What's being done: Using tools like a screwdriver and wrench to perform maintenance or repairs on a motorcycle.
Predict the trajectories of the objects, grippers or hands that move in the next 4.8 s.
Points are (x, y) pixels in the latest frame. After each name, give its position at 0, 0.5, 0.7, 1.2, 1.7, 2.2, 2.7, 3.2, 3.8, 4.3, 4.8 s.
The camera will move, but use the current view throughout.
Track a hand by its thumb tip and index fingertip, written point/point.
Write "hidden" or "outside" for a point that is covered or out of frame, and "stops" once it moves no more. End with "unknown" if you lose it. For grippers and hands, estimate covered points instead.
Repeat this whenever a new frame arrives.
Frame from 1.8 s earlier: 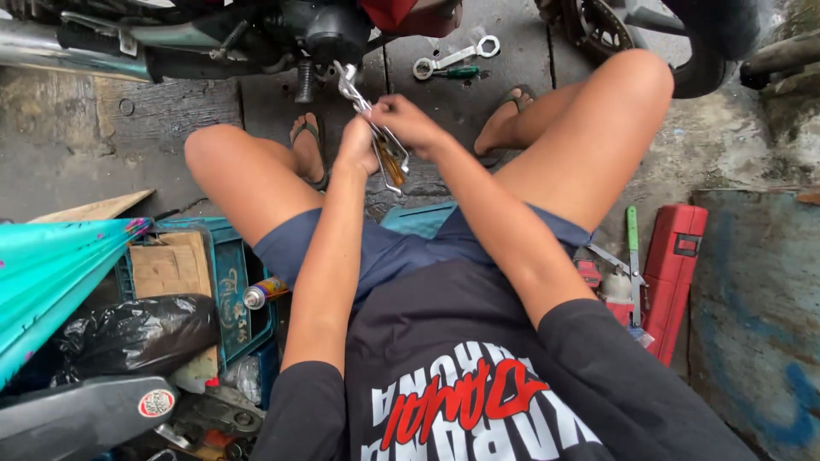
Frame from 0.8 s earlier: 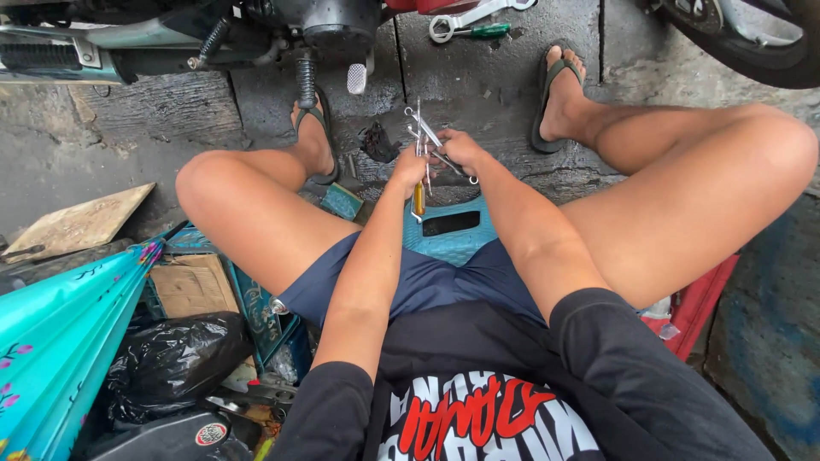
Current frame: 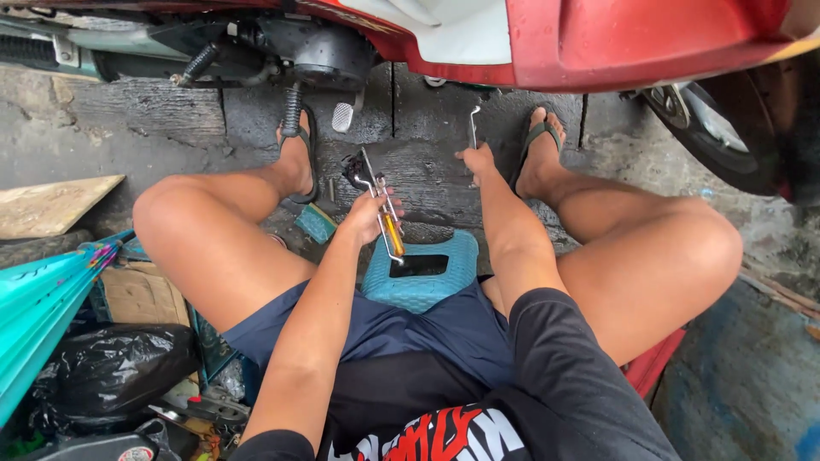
yellow-handled screwdriver: (384, 211) (430, 186) (434, 176) (458, 161) (472, 151) (493, 145) (486, 164) (493, 172) (479, 194) (395, 216) (371, 122)
slim offset ring wrench: (379, 220) (417, 194) (414, 194) (398, 190) (395, 193) (411, 187) (422, 180) (387, 96) stops
long silver ring wrench: (474, 132) (439, 122) stops
short open-end wrench: (453, 151) (469, 123) stops
small silver wrench: (389, 204) (424, 174) (432, 174) (465, 143) (480, 134) (441, 127) stops
left hand: (383, 195)/(390, 191) (420, 171)/(423, 167) (424, 170)/(428, 162) (403, 171)/(410, 163) (395, 174)/(404, 168) (410, 166)/(418, 163) (424, 160)/(427, 154) (376, 134)/(373, 125) (282, 172)/(306, 164) (263, 166)/(273, 181) (271, 140)/(286, 131)
right hand: (456, 156)/(475, 148) (414, 160)/(415, 171) (421, 159)/(421, 166) (458, 142)/(453, 146) (460, 148)/(459, 148) (480, 146)/(495, 140) (476, 160)/(469, 159) (494, 170)/(483, 171) (473, 198)/(465, 203) (396, 240)/(391, 213) (393, 187)/(386, 129)

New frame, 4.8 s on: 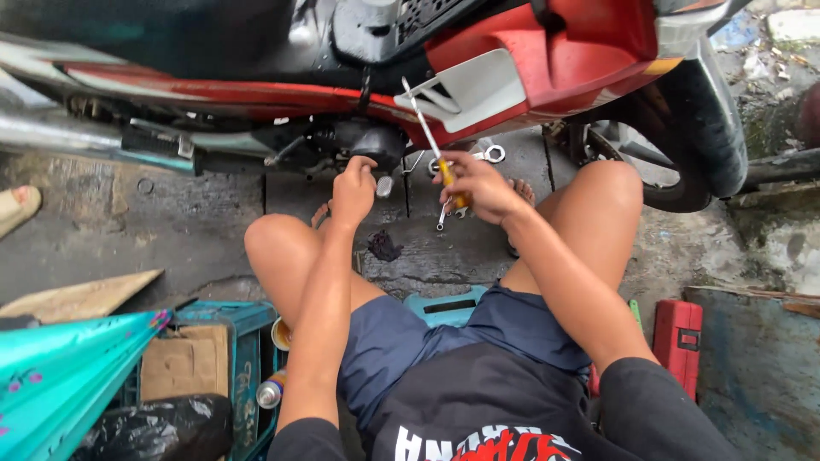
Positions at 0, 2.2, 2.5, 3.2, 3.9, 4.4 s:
yellow-handled screwdriver: (434, 149) (526, 201) (508, 149) (438, 131) (429, 122) (419, 115)
right hand: (451, 190)/(441, 156) (516, 198)/(519, 166) (513, 182)/(514, 155) (442, 153)/(441, 131) (430, 150)/(434, 129) (420, 125)/(413, 124)

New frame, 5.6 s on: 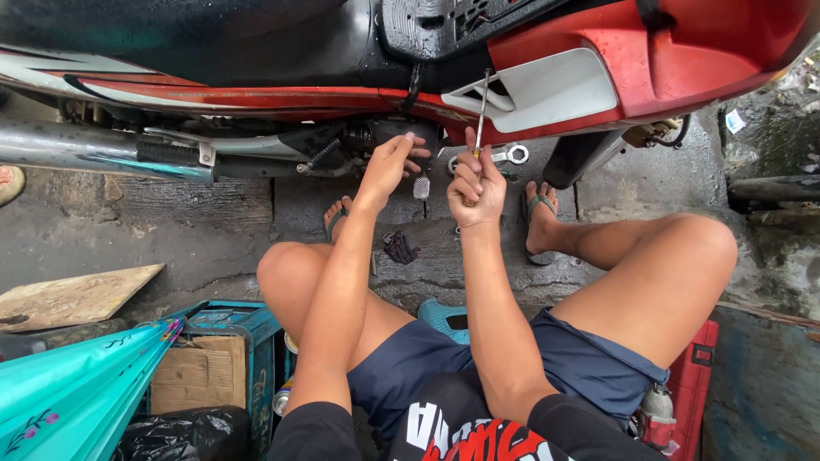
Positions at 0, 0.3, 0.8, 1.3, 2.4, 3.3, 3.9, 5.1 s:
yellow-handled screwdriver: (479, 138) (479, 144) (476, 143) (496, 152) (663, 157) (423, 184) (407, 171) (410, 168)
left hand: (410, 136)/(424, 144) (412, 147)/(411, 147) (415, 180)/(411, 175) (455, 200)/(459, 193) (649, 128)/(666, 124) (422, 174)/(427, 174) (411, 166)/(406, 159) (414, 168)/(408, 158)
right hand: (486, 151)/(470, 133) (488, 151)/(467, 149) (483, 153)/(465, 145) (497, 166)/(481, 161) (644, 203)/(650, 186) (422, 227)/(426, 219) (408, 210)/(407, 202) (404, 208)/(413, 201)

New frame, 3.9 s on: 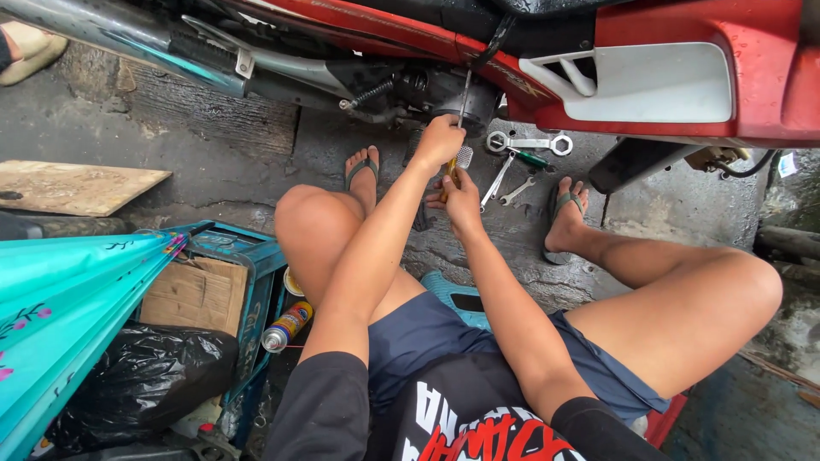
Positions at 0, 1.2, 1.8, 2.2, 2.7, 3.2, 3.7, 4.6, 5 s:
yellow-handled screwdriver: (457, 133) (463, 131) (461, 131) (461, 133) (461, 131) (458, 126) (454, 131) (447, 127) (455, 235)
left hand: (463, 129)/(458, 120) (467, 131)/(461, 119) (466, 132)/(459, 121) (466, 130)/(461, 120) (460, 133)/(462, 118) (442, 120)/(440, 103) (377, 100)/(380, 88) (380, 102)/(379, 89) (391, 112)/(386, 100)
right hand: (450, 176)/(449, 167) (447, 173)/(456, 168) (445, 174)/(459, 166) (446, 176)/(460, 165) (446, 178)/(461, 163) (445, 158)/(454, 150) (446, 152)/(443, 139) (444, 141)/(432, 133) (456, 244)/(448, 240)

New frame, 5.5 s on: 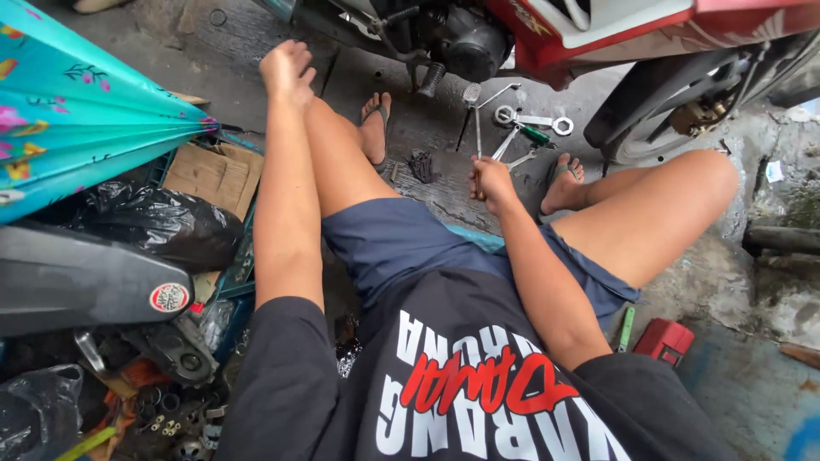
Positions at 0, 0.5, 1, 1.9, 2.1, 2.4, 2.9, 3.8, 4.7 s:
yellow-handled screwdriver: (479, 154) (494, 137) (481, 115) outside outside outside outside outside outside
left hand: (296, 45)/(297, 40) (304, 32)/(309, 28) (305, 48)/(307, 53) outside (501, 16)/(506, 8) (508, 30)/(510, 29) outside outside (527, 80)/(532, 64)
right hand: (476, 160)/(470, 158) (491, 144)/(490, 131) (467, 138)/(476, 123) (600, 38)/(622, 1) outside outside outside outside outside

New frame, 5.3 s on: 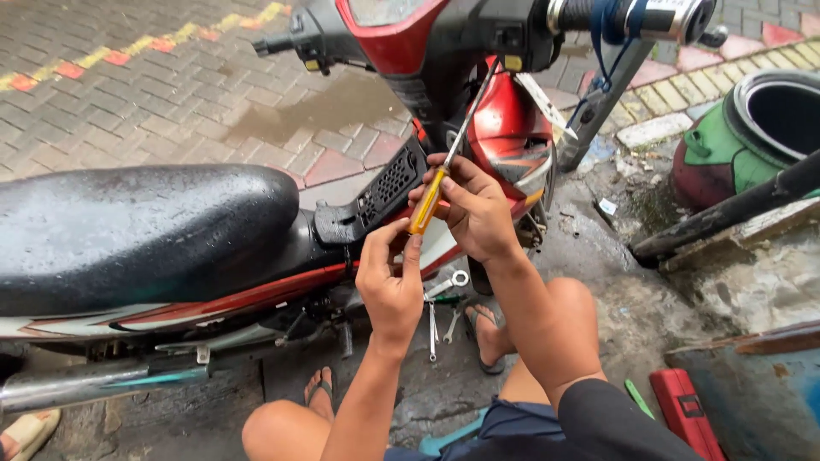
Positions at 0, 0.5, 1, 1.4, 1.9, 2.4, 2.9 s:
yellow-handled screwdriver: (447, 161) (438, 144) (428, 139) (428, 133) (431, 133) (434, 134) (451, 121)
left hand: (411, 237)/(405, 218) (401, 213)/(394, 198) (388, 207)/(382, 194) (386, 200)/(379, 183) (395, 192)/(377, 171) (395, 181)/(385, 177) (341, 277)/(331, 261)
right hand: (444, 181)/(432, 159) (436, 163)/(424, 137) (426, 157)/(417, 137) (430, 149)/(419, 127) (431, 146)/(421, 126) (432, 130)/(419, 110) (453, 121)/(446, 100)

